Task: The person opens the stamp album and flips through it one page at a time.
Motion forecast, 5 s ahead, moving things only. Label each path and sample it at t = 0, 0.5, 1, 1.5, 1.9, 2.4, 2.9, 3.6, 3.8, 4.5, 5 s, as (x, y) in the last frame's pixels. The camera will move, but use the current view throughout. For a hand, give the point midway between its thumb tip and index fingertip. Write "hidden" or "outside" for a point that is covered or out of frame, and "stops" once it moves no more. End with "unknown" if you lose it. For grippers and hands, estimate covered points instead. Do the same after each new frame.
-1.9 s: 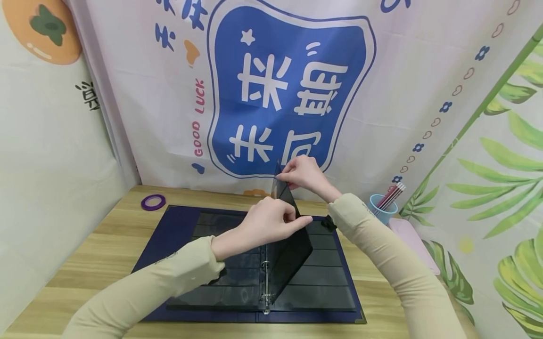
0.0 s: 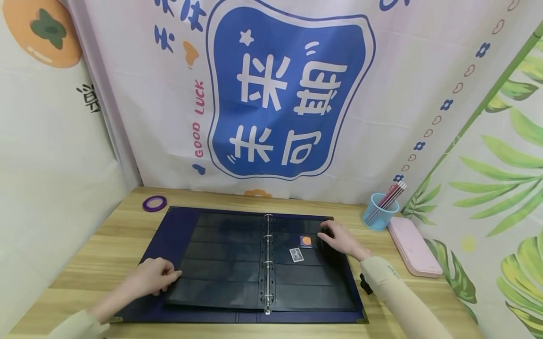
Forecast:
black album page with orange stamp: (307, 264) (307, 264) (307, 264) (307, 264) (307, 264) (308, 263) (308, 260) (306, 248) (302, 243) (291, 240) (286, 241)
left hand: (167, 280) (177, 271) (201, 261) (202, 264) unknown

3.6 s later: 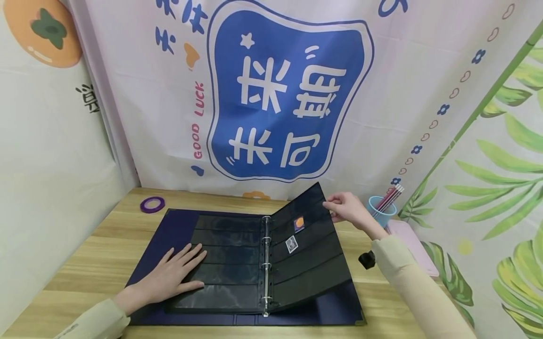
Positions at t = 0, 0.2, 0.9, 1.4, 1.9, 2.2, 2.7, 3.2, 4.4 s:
black album page with orange stamp: (305, 250) (301, 244) (290, 240) (286, 241) (286, 245) (284, 245) (269, 238) (245, 242) (221, 262)
left hand: (199, 266) (200, 267) (209, 259) (263, 228) (294, 228) (288, 229) (257, 225) (215, 235) (165, 283)
right hand: (316, 204) (310, 196) (290, 182) (278, 179) (276, 179) (277, 180) (285, 190) (290, 242) unknown

